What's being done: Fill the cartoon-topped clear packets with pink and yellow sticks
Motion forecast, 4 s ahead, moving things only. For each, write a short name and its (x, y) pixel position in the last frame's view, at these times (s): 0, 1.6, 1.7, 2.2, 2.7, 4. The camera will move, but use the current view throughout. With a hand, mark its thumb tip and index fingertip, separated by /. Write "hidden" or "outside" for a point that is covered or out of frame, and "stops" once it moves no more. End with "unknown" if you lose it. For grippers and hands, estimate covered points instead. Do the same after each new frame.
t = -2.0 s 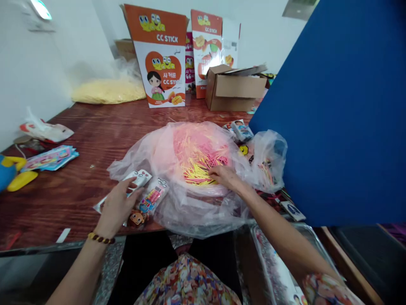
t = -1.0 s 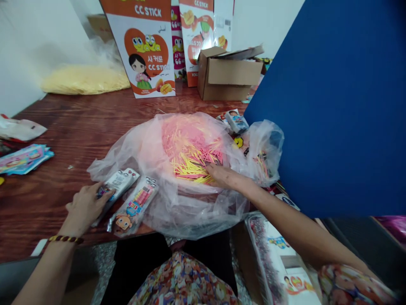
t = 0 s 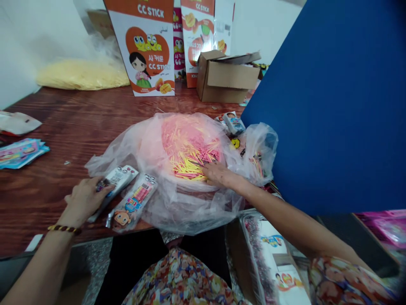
clear cartoon-printed packet: (115, 186) (96, 180) (96, 182) (94, 181) (140, 200) (168, 206)
bundle of yellow and pink sticks: hidden (208, 164) (208, 165) (206, 169) (208, 169) (186, 176)
left hand: (112, 182)/(104, 179) (95, 173)/(94, 173) (99, 174)/(97, 173) (98, 173)/(90, 171) (144, 188)/(139, 186) (175, 193)/(173, 200)
right hand: (205, 180)/(205, 175) (203, 165)/(202, 166) (202, 165)/(202, 165) (201, 170)/(201, 169) (204, 167)/(204, 166) (184, 183)/(186, 186)

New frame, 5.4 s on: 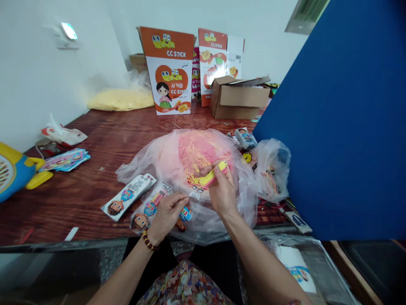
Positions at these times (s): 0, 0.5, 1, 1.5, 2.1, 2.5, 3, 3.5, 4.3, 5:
left hand: (187, 199)/(190, 205) (186, 199)/(191, 201) (188, 199)/(192, 201) (190, 198)/(193, 199) (190, 196)/(189, 204) (191, 195)/(191, 207) (193, 195)/(193, 205) stops
right hand: (215, 166)/(213, 166) (215, 170)/(212, 170) (213, 169)/(209, 172) (206, 171)/(203, 175) (207, 167)/(204, 172) (214, 163)/(211, 164) (217, 168)/(210, 171) (217, 172)/(210, 171) (218, 175)/(210, 177) (220, 172)/(211, 173)

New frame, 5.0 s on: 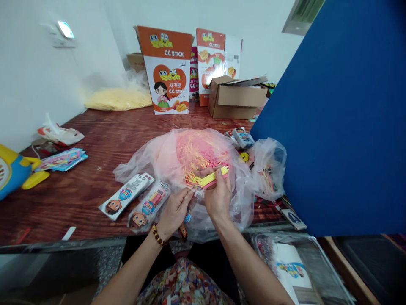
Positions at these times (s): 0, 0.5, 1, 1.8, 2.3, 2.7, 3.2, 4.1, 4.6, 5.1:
clear cartoon-printed packet: (188, 211) (191, 211) (191, 206) (193, 190) (187, 187) (178, 193) (147, 198) (149, 203) stops
bundle of yellow and pink sticks: (213, 177) (212, 180) (206, 181) (196, 181) (189, 180) (180, 182) (152, 186) (156, 193) stops
left hand: (192, 193)/(190, 204) (192, 192)/(190, 203) (193, 189)/(192, 199) (194, 175)/(196, 179) (183, 173)/(189, 175) (184, 191)/(184, 187) (154, 194)/(152, 192) (131, 184)/(125, 182) unknown

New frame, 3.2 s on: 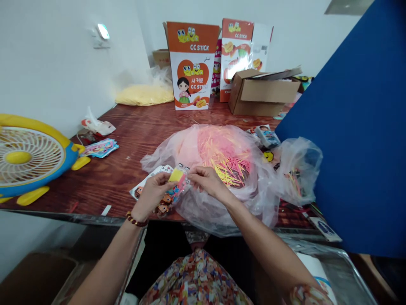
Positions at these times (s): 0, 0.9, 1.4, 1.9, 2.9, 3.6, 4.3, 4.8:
clear cartoon-printed packet: (147, 183) (147, 183) (147, 183) (151, 184) (149, 182) (150, 171) (190, 198) (210, 184)
left hand: (179, 185)/(176, 183) (156, 175)/(150, 172) unknown
right hand: (188, 177)/(190, 181) (228, 180)/(228, 177) (225, 177)/(222, 176) (231, 179)/(229, 178) (239, 173)/(239, 179) (233, 174)/(230, 170) (235, 169)/(232, 171) (236, 175)/(230, 176)

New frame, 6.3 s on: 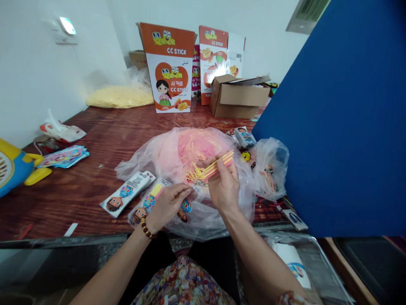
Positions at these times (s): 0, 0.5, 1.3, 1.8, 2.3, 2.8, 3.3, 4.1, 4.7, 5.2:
clear cartoon-printed packet: (187, 203) (189, 201) (193, 188) (186, 187) (185, 187) (179, 188) (177, 192) (166, 201) (167, 203) (170, 206)
bundle of mixed pink and yellow sticks: (216, 166) (208, 172) (193, 178) (187, 177) (186, 176) (180, 177) (178, 180) (169, 190) (172, 192) (176, 195)
left hand: (192, 191)/(194, 198) (192, 187)/(195, 193) (194, 185)/(194, 181) (189, 183)/(188, 183) (186, 182)/(185, 182) (185, 186)/(182, 181) (184, 192)/(184, 185) (172, 201)/(173, 195) (175, 202)/(175, 199) (177, 204)/(177, 203)
right hand: (218, 159)/(214, 158) (206, 169)/(201, 167) (199, 174)/(201, 177) (189, 179)/(192, 180) (186, 181)/(187, 181) (183, 179)/(188, 182) (181, 183)/(188, 184) (179, 175)/(179, 177) (178, 179)/(180, 186) (181, 183)/(179, 186)

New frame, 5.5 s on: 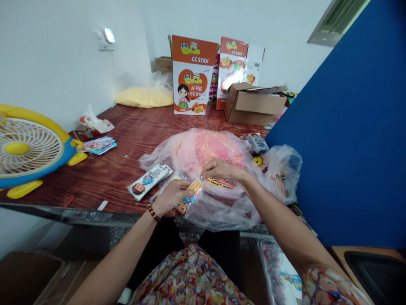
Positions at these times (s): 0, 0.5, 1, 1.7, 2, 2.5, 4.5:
clear cartoon-printed packet: (189, 196) (189, 196) (189, 192) (172, 190) (168, 191) stops
clear cartoon-printed packet: (150, 181) (150, 181) (150, 181) (150, 181) (150, 181) (156, 178) (154, 163)
bundle of mixed pink and yellow sticks: (194, 187) (194, 187) (193, 184) (178, 182) stops
left hand: (197, 194)/(197, 195) (196, 194)/(196, 196) (197, 192)/(196, 190) (173, 185)/(173, 177) (156, 173)/(154, 169) (155, 170)/(149, 170) (147, 158)/(145, 156)
right hand: (202, 178)/(205, 181) (201, 180)/(200, 183) (200, 168)/(200, 169) (224, 163)/(227, 167) (227, 172)/(233, 178) (228, 182)/(228, 182) (226, 173)/(228, 175)

